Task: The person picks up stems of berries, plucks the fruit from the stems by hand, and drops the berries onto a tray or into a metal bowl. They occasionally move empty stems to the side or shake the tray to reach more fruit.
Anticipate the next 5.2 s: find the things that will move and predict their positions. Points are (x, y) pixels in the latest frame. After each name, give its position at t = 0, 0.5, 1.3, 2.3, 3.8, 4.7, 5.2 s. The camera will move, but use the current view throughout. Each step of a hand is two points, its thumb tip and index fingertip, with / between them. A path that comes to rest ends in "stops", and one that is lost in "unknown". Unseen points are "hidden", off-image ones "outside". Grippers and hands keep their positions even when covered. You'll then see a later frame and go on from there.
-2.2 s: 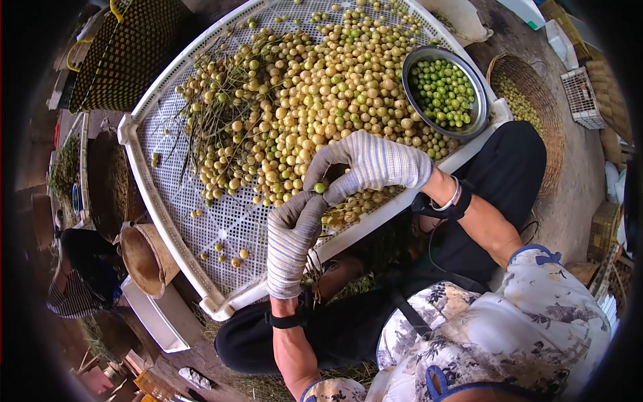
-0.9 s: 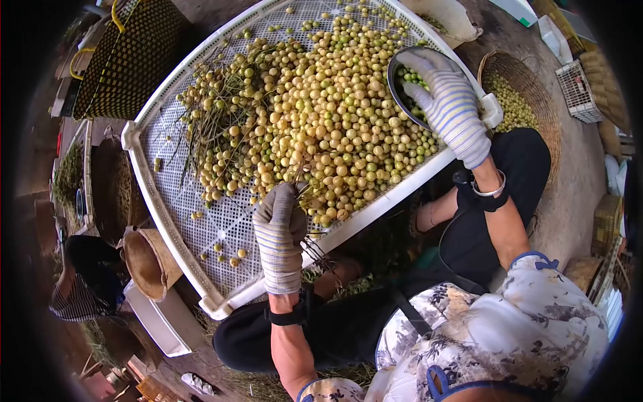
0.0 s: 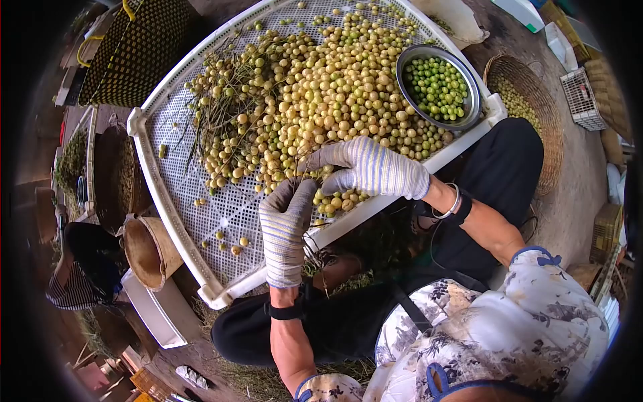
bunch of thin stripped stems: (311, 247) (315, 244) (320, 245) (326, 241) (222, 377) hidden hidden
left hand: (309, 181)/(311, 187) (299, 181)/(301, 190) (311, 194)/(302, 217) (327, 178)/(317, 171) (155, 391)/(155, 390) outside (345, 221)/(352, 213)
right hand: (325, 188)/(308, 165) (335, 155)/(324, 147) (319, 178)/(304, 177) (334, 178)/(310, 156) (382, 173)/(377, 172) (368, 178)/(356, 168) (330, 133)/(334, 129)

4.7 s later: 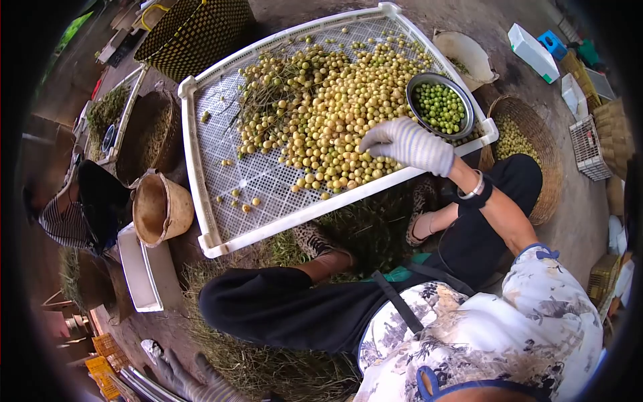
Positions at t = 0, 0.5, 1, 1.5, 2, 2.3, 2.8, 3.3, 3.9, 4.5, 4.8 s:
long thin stem with a few berries: hidden (352, 124) (334, 147) (308, 145) (307, 152) (309, 159) (292, 187) (306, 188) (283, 201) (293, 194) (285, 193)
left hand: (194, 360)/(165, 352) (350, 176)/(356, 177) (322, 135)/(329, 136) (304, 138)/(309, 143) (304, 145)/(309, 152) (307, 147)/(312, 149) (279, 146)/(284, 145) (286, 145)/(308, 140) (264, 142)/(276, 140) (282, 143)/(292, 145) (283, 140)/(294, 146)
right hand: (374, 155)/(365, 147) (351, 121)/(353, 120) (343, 159)/(347, 146) (311, 144)/(313, 137) (305, 121)/(305, 121) (298, 138)/(303, 141) (279, 119)/(275, 114) (278, 80)/(281, 76) (318, 193)/(307, 182) (295, 159)/(297, 154) (308, 114)/(306, 123)

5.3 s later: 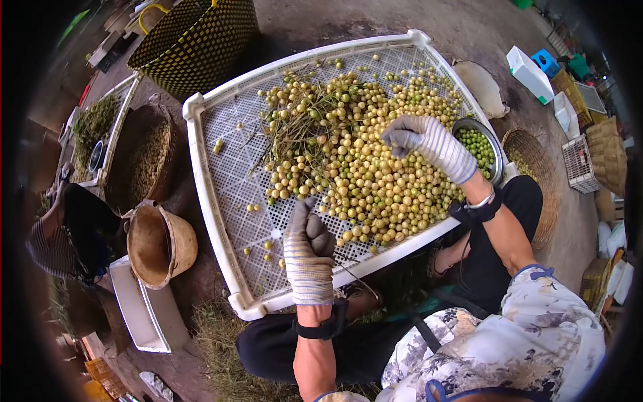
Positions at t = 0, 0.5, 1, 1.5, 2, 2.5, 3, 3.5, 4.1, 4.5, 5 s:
pile of berry-laden stems: (304, 131) (295, 142) (266, 152) (261, 150) (272, 143) stops
long thin stem with a few berries: (344, 265) (349, 266) (353, 263) (350, 262) (362, 249) (360, 245) (357, 256) (374, 261) (383, 242) hidden hidden
left hand: (299, 203)/(312, 200) (292, 210)/(302, 204) (298, 210)/(311, 204) (324, 213)/(313, 206) (316, 205)/(336, 197) (323, 202)/(333, 196) (349, 205)/(351, 203) (381, 212)/(387, 218) (374, 216)/(383, 220) (206, 281)/(194, 251) outside
right hand: (391, 141)/(387, 137) (305, 119)/(270, 113) (265, 126)/(233, 138) (264, 120)/(272, 109) (310, 118)/(311, 113) (356, 230)/(344, 225) (365, 190)/(358, 192) (408, 176)/(395, 183) (380, 212)/(381, 207) (349, 147)/(352, 148) (462, 135)/(464, 132)

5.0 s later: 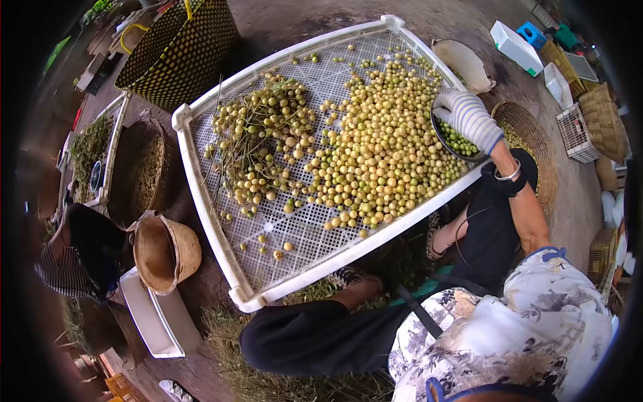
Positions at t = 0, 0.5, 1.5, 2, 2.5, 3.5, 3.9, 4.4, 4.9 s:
branched stem of yellow berries: hidden (253, 138) (332, 173) (333, 178) (337, 187) (343, 187) (335, 185) (339, 186) (340, 186)
left hand: (296, 401)/outside outside (338, 181)/(341, 172) (345, 190)/(335, 179) (337, 189)/(335, 183) (344, 188)/(351, 195) (341, 189)/(345, 197) (346, 191)/(348, 201) (349, 189)/(349, 186)
right hand: (439, 111)/(441, 108) (262, 141)/(255, 140) (385, 221)/(371, 220) (356, 209)/(348, 188) (369, 208)/(360, 203) (374, 168)/(359, 170) (372, 156)/(368, 134) (354, 188)/(346, 174) (363, 166)/(353, 152)

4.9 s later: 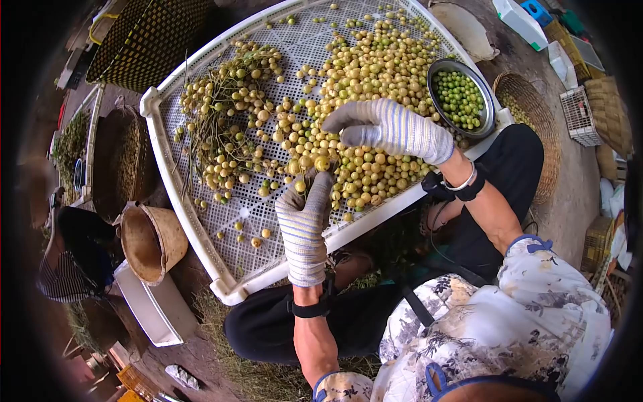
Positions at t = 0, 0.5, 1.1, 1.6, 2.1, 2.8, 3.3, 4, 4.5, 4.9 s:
branched stem of yellow berries: (315, 171) (324, 175) (326, 177) (329, 182) (336, 178) (337, 189) (357, 211) (341, 234) (329, 205) (330, 193)
left hand: (325, 174)/(327, 169) (339, 182)/(340, 176) (334, 181)/(335, 176) (350, 187)/(354, 183) (340, 184)/(341, 180) (344, 192)/(352, 197) (353, 189)/(349, 186) (318, 170)/(330, 161) (327, 181)/(329, 177) (343, 196)/(340, 182)
right hand: (342, 145)/(332, 126) (330, 167)/(323, 163) (335, 146)/(329, 150) (335, 153)/(320, 133) (343, 174)/(328, 163) (365, 130)/(353, 130) (347, 167)/(344, 155) (323, 132)/(317, 123) (334, 188)/(319, 171) (334, 179)/(328, 176)

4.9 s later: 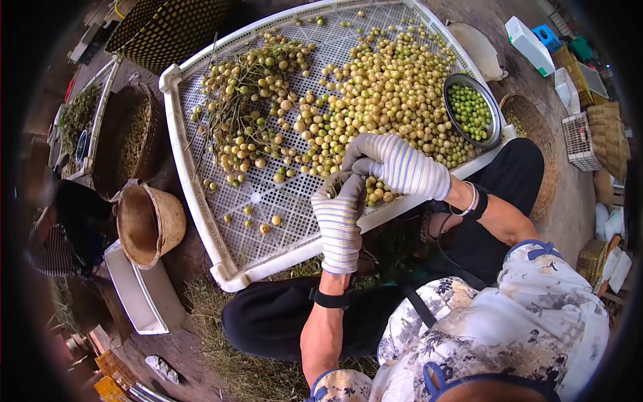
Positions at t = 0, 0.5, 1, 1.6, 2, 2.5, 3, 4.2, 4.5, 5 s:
stem with large pale berries: hidden hidden hidden (264, 89) (290, 125) (317, 142) (323, 142) (328, 139) (327, 143) (341, 153)
left hand: (363, 184)/(361, 172) (231, 229)/(244, 212) (224, 382)/(204, 379) (282, 305)/(251, 283) (300, 141)/(304, 127) (313, 147)/(321, 144) (329, 153)/(329, 152) (323, 147)/(330, 149) (327, 147)/(333, 154) (352, 161)/(354, 169)
right hand: (357, 168)/(351, 164) (358, 66)/(345, 58) (286, 96)/(281, 87) (283, 86)/(276, 78) (314, 136)/(314, 125) (343, 140)/(326, 115) (348, 162)/(338, 147) (344, 131)/(329, 129) (356, 122)/(340, 134) (341, 157)/(330, 150)

